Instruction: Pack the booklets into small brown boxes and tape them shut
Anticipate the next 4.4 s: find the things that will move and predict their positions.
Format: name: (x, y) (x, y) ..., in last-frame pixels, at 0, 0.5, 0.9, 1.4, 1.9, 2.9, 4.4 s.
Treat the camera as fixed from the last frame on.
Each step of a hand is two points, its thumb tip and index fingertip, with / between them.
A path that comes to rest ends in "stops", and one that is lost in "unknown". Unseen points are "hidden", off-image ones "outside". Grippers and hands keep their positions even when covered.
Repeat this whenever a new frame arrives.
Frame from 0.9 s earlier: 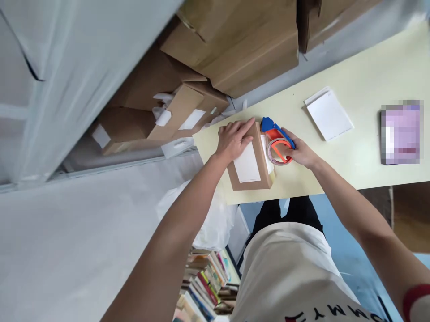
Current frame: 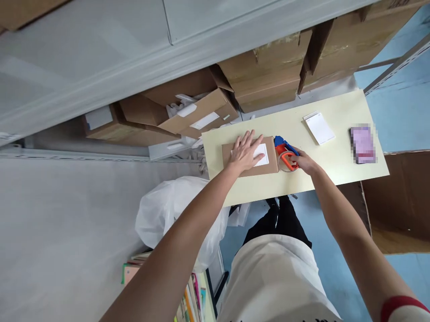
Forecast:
small brown box with white label: (250, 157) (249, 155) (253, 154) (254, 153) (251, 150) (249, 157) (240, 147)
blue and orange tape dispenser: (286, 154) (284, 189) (284, 149) (283, 176) (285, 164) (278, 180) hidden
left hand: (261, 153)/(258, 135) (262, 151)/(259, 133) (266, 145)/(261, 125) (267, 143)/(261, 122) (248, 146)/(232, 129) (251, 154)/(238, 136) (251, 166)/(241, 140)
right hand: (290, 159)/(284, 145) (290, 198)/(289, 178) (288, 160)/(282, 147) (287, 185)/(286, 165) (287, 174)/(285, 157) (284, 187)/(283, 169) unknown

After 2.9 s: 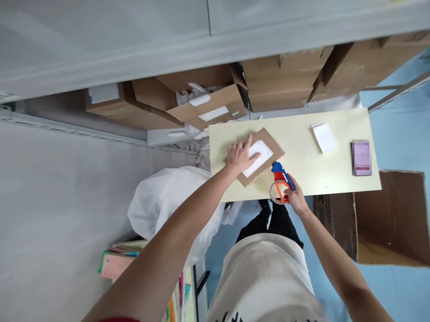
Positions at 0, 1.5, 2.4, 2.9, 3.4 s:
small brown box with white label: (256, 157) (248, 146) (249, 147) (248, 166) (249, 168)
blue and orange tape dispenser: (281, 182) hidden (299, 174) (300, 191) (306, 193)
left hand: (259, 154)/(248, 135) (257, 166)/(251, 140) (257, 168)/(252, 139) (256, 187)/(251, 157) (253, 182)/(248, 160)

